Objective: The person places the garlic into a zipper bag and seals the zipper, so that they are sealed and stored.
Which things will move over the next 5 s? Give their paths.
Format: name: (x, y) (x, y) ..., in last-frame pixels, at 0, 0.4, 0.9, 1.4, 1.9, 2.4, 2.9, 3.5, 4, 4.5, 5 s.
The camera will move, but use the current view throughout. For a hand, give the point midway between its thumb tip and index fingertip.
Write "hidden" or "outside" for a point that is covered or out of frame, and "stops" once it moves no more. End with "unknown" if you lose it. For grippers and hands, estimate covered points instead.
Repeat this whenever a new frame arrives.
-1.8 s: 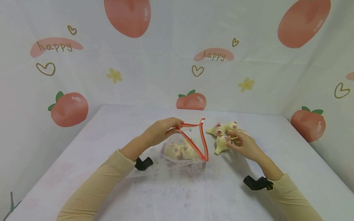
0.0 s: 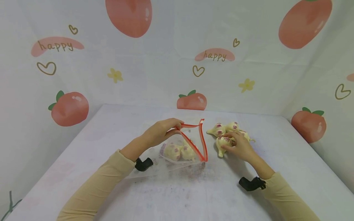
garlic bulb: (223, 144) (224, 143) (225, 141) (226, 138) (226, 136) (224, 135) (222, 134) (220, 134) (218, 133) (216, 133) (213, 135)
right hand: (222, 142) (225, 141) (226, 139) (228, 137) (227, 135) (225, 135) (222, 134) (221, 133) (220, 133) (218, 133) (215, 135)

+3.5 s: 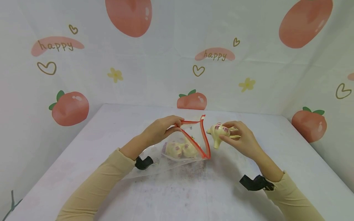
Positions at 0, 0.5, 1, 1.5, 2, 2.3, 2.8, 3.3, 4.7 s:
garlic bulb: (220, 133) (218, 133) (216, 133) (213, 134) (211, 135) (209, 136) (204, 137) (201, 141) (193, 146)
left hand: (178, 131) (177, 129) (178, 128) (179, 128) (180, 128) (180, 128) (180, 129) (183, 129) (188, 125)
right hand: (221, 133) (220, 132) (218, 133) (215, 134) (213, 135) (211, 136) (205, 138) (202, 140) (194, 142)

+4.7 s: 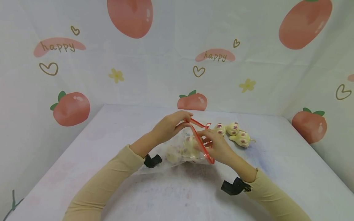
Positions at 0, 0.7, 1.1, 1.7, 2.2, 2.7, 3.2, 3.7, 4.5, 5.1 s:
clear zipper bag with red seal: (178, 150) (177, 148) (177, 147) (176, 147) (176, 147) (176, 147) (176, 146) (176, 147) (175, 143) (174, 141)
garlic bulb: (193, 145) (185, 148) stops
left hand: (188, 125) (187, 123) (186, 123) (184, 123) (184, 123) (183, 123) (183, 123) (182, 123) (178, 115) (176, 112)
right hand: (194, 143) (199, 139) (206, 138) (218, 134) (225, 132) (230, 131) (239, 129) (244, 130) (242, 137) (242, 138)

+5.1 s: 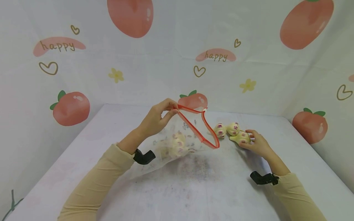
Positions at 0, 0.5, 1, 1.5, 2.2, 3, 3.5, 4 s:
garlic bulb: (242, 138) (242, 138) (243, 137) (242, 135) (238, 131) (235, 129) (232, 128) (229, 129)
right hand: (242, 138) (242, 139) (243, 138) (243, 135) (239, 132) (236, 128) (233, 128) (230, 128)

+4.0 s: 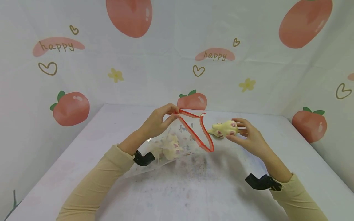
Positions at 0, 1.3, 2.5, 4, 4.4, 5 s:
garlic bulb: (228, 128) (219, 131) (209, 135) (201, 142) (191, 145) (191, 145)
right hand: (229, 128) (219, 132) (210, 136) (203, 138) (203, 139) (209, 137)

